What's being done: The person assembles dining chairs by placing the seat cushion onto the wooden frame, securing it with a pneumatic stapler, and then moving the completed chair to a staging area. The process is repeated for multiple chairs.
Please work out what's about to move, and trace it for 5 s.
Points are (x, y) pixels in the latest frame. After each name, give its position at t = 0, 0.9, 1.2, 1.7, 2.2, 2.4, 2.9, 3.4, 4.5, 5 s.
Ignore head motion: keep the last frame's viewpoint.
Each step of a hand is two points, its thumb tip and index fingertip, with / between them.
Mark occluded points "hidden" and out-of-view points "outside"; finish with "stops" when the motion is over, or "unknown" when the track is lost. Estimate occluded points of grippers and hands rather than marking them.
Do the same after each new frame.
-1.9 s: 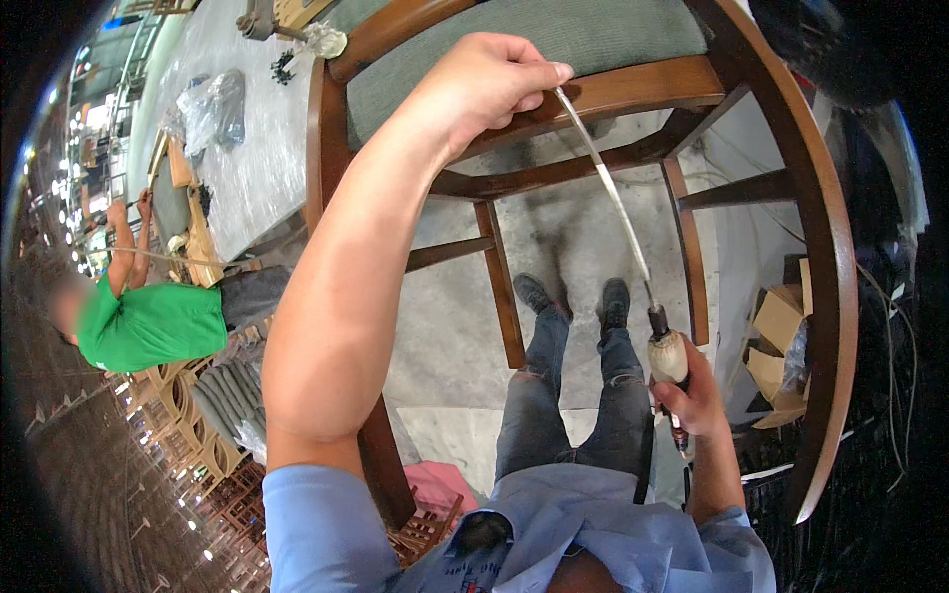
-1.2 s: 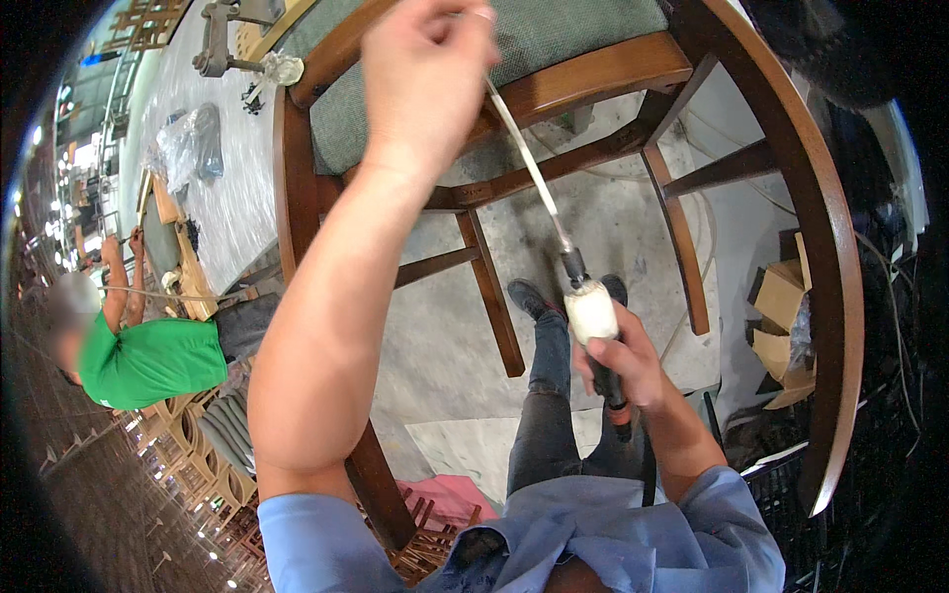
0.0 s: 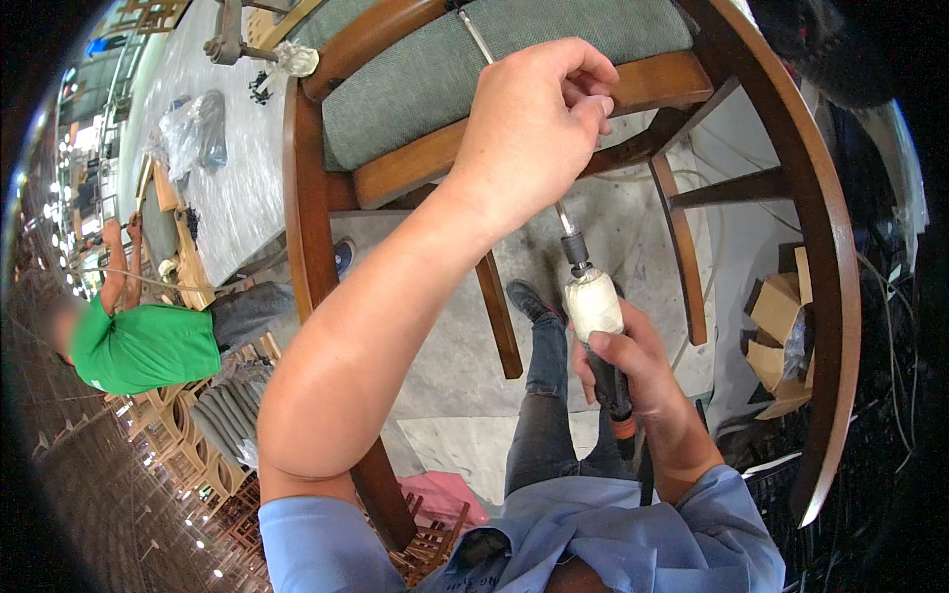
wooden chair with green backrest: (519, 119) (519, 119) (519, 119) (519, 119) (519, 119) (471, 156) (491, 133) (494, 127) (513, 127) (528, 116)
pneumatic screwdriver with long bit: (593, 307) (616, 343) (634, 369) (665, 370) (567, 357) (474, 356) (424, 368) (422, 375) (448, 335) (759, 430)
left hand: (600, 103)/(608, 84) (506, 26)/(487, 2) (500, 26)/(486, 2) (545, 92)/(536, 52) (526, 9)/outside (597, 88)/(602, 48) (598, 96)/(583, 36) (609, 110)/(603, 33) (583, 144)/(597, 54) (571, 150)/(580, 55)
right hand: (591, 338)/(569, 314) (592, 356)/(586, 322) (607, 385)/(602, 346) (644, 392)/(644, 351) (579, 377)/(566, 348) (501, 373)/(491, 342) (449, 365)/(436, 332) (447, 358)/(436, 325) (475, 346)/(467, 329) (742, 426)/(758, 414)

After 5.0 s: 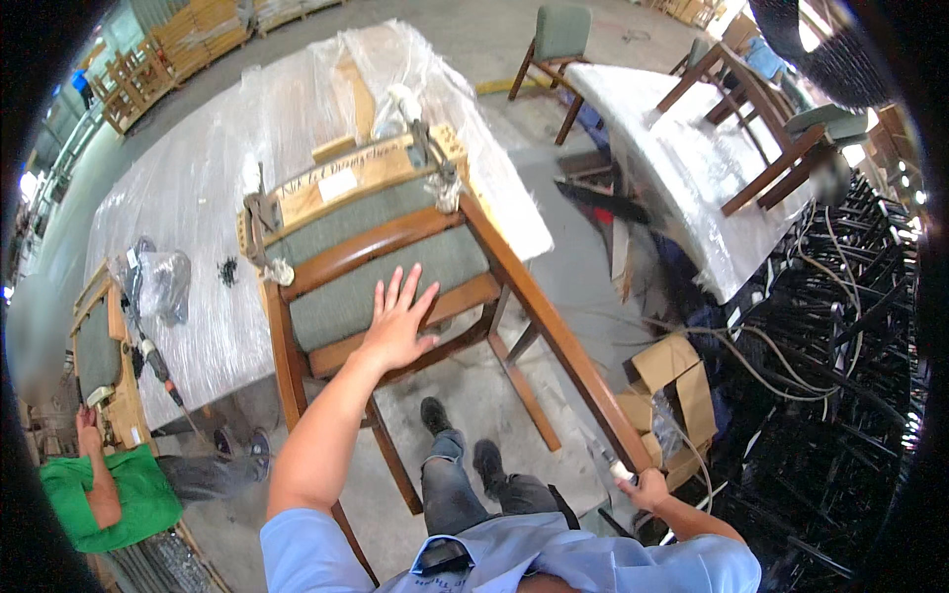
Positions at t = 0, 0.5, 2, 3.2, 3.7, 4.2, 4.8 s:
wooden chair with green backrest: (408, 323) (411, 330) (384, 300) (384, 307) (403, 332) (529, 447) (615, 444)
pneumatic screwdriver with long bit: (620, 471) (513, 193) hidden (490, 179) stops
metal toggle clamp with taped handle: (261, 225) (261, 225) (269, 208) (238, 200) stops
metal toggle clamp with taped handle: (424, 148) (424, 148) (415, 123) stops
left hand: (431, 340)/(433, 285) (447, 345)/(445, 296) (256, 138)/(258, 148) (292, 337)/(289, 339) (295, 342)/(292, 345) (390, 472)/(367, 459) (510, 423)/(484, 411)
right hand: (614, 482)/(626, 470) (513, 211)/(535, 213) (399, 73)/(414, 82) (472, 262)/(486, 261) (471, 258)/(472, 270) (588, 416)/(594, 405) (676, 467)/(680, 457)

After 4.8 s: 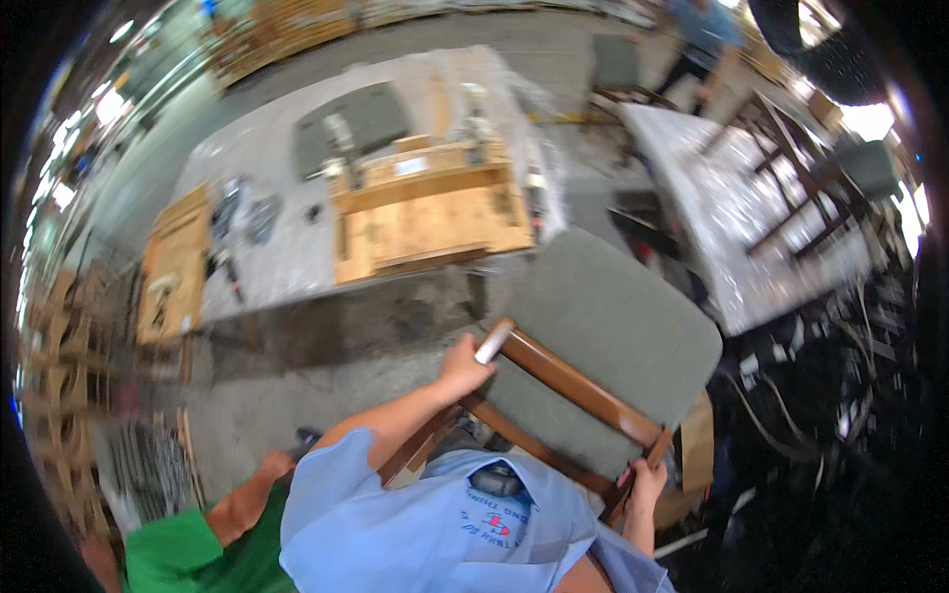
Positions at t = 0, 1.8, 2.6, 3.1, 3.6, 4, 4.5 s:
wooden chair with green backrest: (571, 393) outside outside (655, 30) (648, 59) (645, 74) (640, 63)
left hand: (496, 364)/(479, 350) outside outside (632, 1)/outside (649, 52)/(655, 52) (654, 75)/(656, 78) (640, 24)/(641, 26)

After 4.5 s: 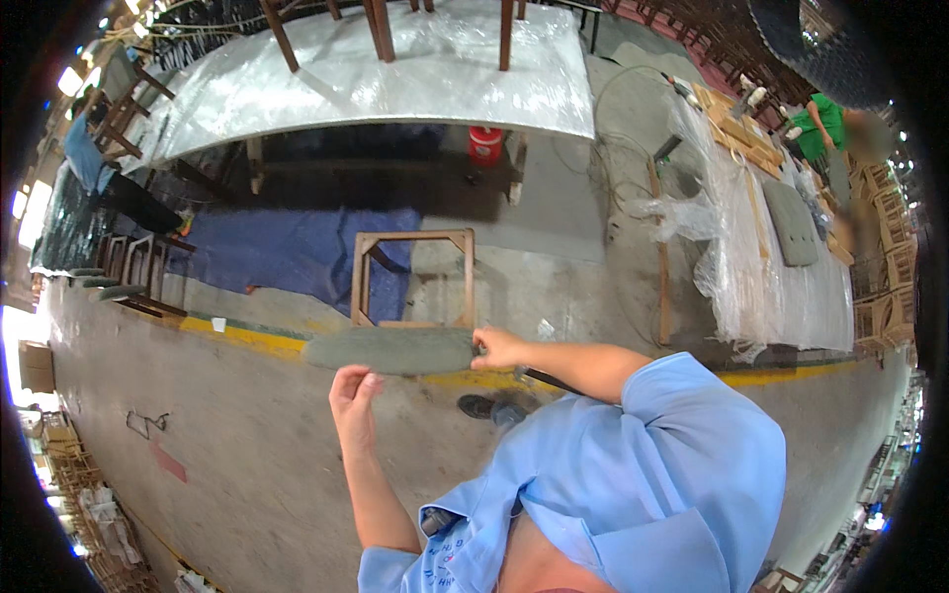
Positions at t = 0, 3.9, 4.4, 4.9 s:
wooden chair with green backrest: (408, 319) (443, 309) stops
right hand: (476, 363)/(477, 341) (640, 359)/(643, 362) (658, 329)/(659, 333) (654, 271)/(655, 277)

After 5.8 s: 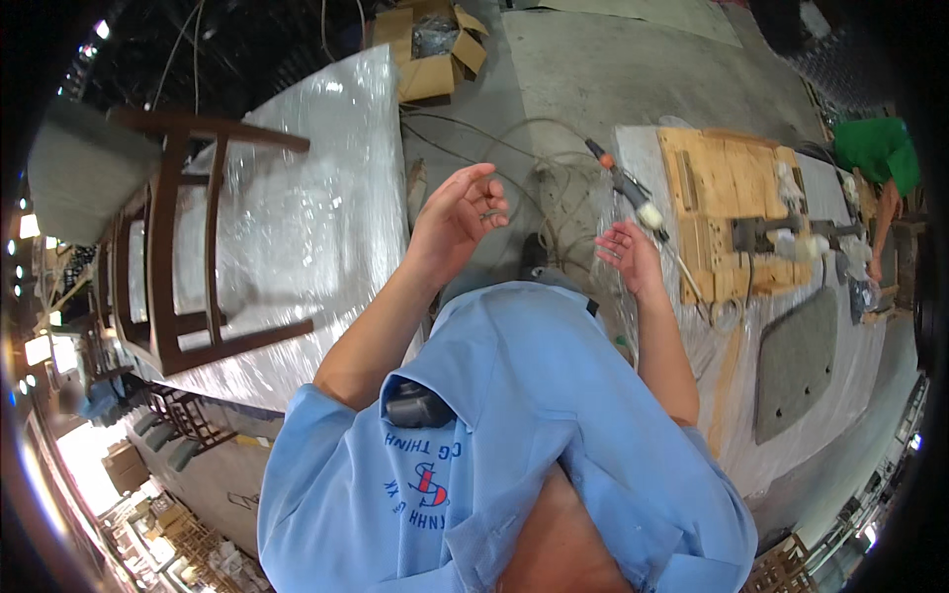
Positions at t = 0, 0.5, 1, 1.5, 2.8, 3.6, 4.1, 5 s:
pneumatic screwdriver with long bit: (648, 215) (648, 215) (640, 240) (640, 230) (693, 217) hidden hidden hidden
green backrest cushion with three holes: (798, 363) (798, 363) (798, 363) (798, 363) (798, 363) (804, 356) (871, 369) (790, 95)
left hand: (462, 177)/(489, 170) (545, 67)/(553, 73) outside (651, 16)/(652, 24) (777, 137)/(772, 139) (785, 147)/(779, 148) (809, 166)/(806, 171) (776, 75)/(747, 63)
right hand: (629, 222)/(612, 231) (639, 194)/(609, 200) (625, 218)/(613, 230) (612, 200)/(600, 209) (672, 177)/(665, 178) (783, 355)/(773, 354) (860, 369)/(850, 383) (845, 162)/(838, 189)

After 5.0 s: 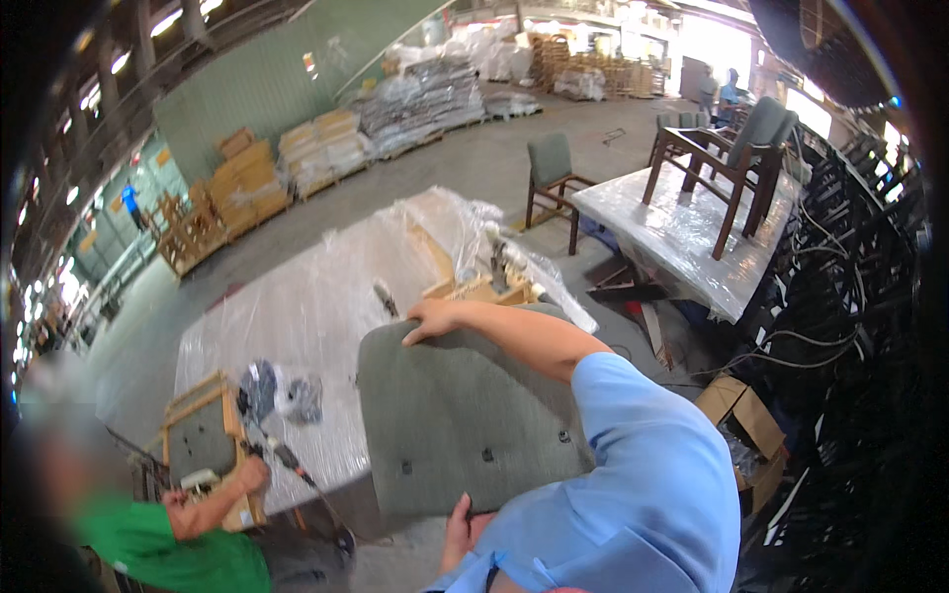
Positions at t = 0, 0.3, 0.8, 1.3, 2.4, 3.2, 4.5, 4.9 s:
green backrest cushion with three holes: (472, 415) (477, 435) (493, 375) (481, 372) (479, 359) hidden hidden hidden
left hand: (462, 499)/(500, 504) (482, 504)/(514, 512) (471, 454)/(503, 466) (396, 449)/(391, 456) (422, 410)/(415, 413) unknown
right hand: (398, 350)/(403, 334) (420, 372)/(431, 357) (539, 374)/(540, 352) (551, 359)/(552, 345) (522, 375)/(513, 370) unknown

